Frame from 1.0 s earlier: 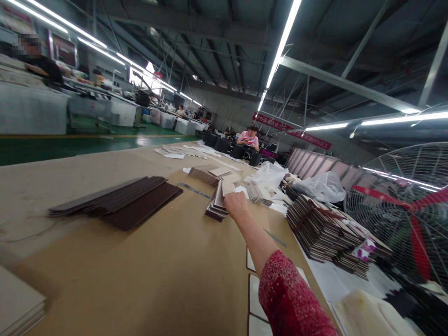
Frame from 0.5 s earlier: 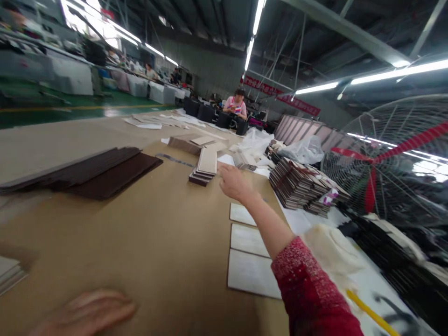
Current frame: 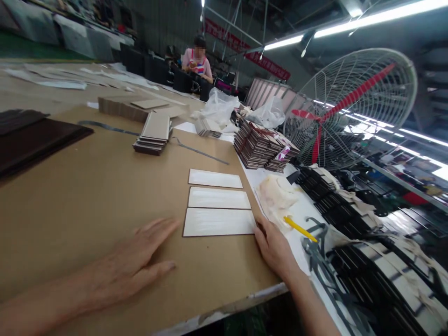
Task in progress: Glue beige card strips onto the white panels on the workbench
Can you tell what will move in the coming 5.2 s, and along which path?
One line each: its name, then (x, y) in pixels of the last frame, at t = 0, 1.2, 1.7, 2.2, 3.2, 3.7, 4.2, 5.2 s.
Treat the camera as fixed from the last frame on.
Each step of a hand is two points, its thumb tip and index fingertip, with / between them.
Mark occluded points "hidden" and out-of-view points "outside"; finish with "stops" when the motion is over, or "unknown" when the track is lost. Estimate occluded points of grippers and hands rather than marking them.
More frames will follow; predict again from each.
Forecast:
white panel with dark edges: (218, 222) (148, 257) (148, 257) (148, 257) (146, 261) (146, 262) (143, 263) (127, 269)
beige card strip: hidden outside outside (116, 284) (162, 251) (160, 254) (157, 257) (135, 268)

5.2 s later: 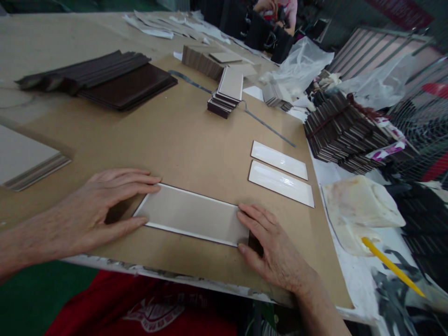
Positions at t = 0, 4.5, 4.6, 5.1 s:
white panel with dark edges: (193, 216) (233, 82) stops
beige card strip: (194, 215) (233, 81) stops
beige card strip: (21, 154) (27, 145) (106, 180) (292, 174)
left hand: (145, 215)/(158, 190) (5, 165)/(60, 128) (81, 197)/(126, 157) (231, 198)/(265, 161)
right hand: (244, 244)/(237, 215) (219, 241)/(203, 214) (202, 248)/(192, 206) (302, 232)/(300, 209)

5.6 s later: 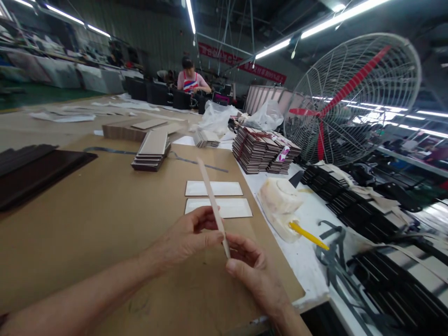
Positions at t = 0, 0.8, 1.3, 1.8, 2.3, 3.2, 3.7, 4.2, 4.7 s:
white panel with dark edges: (221, 207) (218, 209) (206, 224) (114, 287) (139, 278) (134, 277) (129, 276) stops
beige card strip: (214, 207) (254, 213) (247, 213) (166, 262) (121, 274) (119, 275) (123, 274) stops
left hand: (220, 235)/(220, 212) (196, 221)/(197, 201) (175, 236)/(182, 205) (65, 322)/(86, 248) (62, 316)/(78, 248) (60, 309)/(81, 254) (65, 308)/(88, 266) (67, 302)/(89, 267) (64, 318)/(96, 274)
right hand: (230, 261)/(225, 235) (259, 251)/(259, 236) (255, 254)/(257, 238) (216, 274)/(206, 249) (194, 266)/(181, 245) (192, 267)/(177, 249) (191, 273)/(175, 253) (193, 279)/(177, 257) (178, 293)/(172, 261)

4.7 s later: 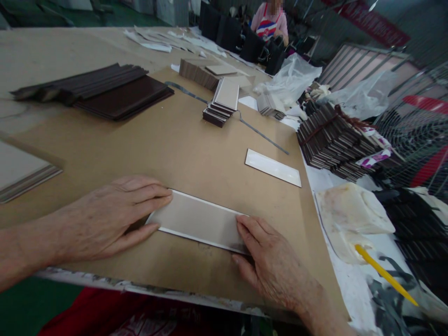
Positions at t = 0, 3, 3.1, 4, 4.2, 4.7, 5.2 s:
white panel with dark edges: (199, 221) (228, 91) stops
white panel with dark edges: (273, 167) (262, 168) (252, 177) (196, 227) stops
beige card strip: (200, 220) (229, 90) stops
beige card strip: (18, 165) (18, 165) (18, 165) outside outside (3, 153) (207, 205)
right hand: (237, 256)/(233, 225) (269, 181)/(270, 162) (260, 189)/(259, 168) (225, 225)/(218, 209) (224, 224)/(217, 209) (220, 237)/(215, 215) (234, 234)/(239, 196)

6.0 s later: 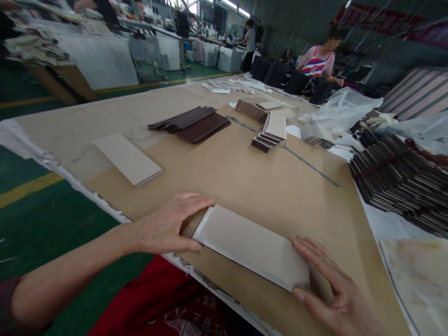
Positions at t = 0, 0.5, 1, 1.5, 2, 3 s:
white panel with dark edges: (249, 248) (245, 248) (245, 246) (237, 242) (236, 241) (232, 242)
beige card strip: (253, 245) (250, 246) (247, 246) (237, 242) (234, 241) (230, 242)
left hand: (202, 248)/(216, 202) (203, 241)/(215, 206) (203, 238)/(217, 209) (201, 234)/(213, 215) (202, 234)/(215, 217) (213, 257)/(226, 229)
right hand: (296, 281)/(294, 243) (287, 274)/(283, 240) (285, 275)/(279, 241) (282, 283)/(277, 241) (283, 285)/(276, 245) (276, 285)/(268, 248)

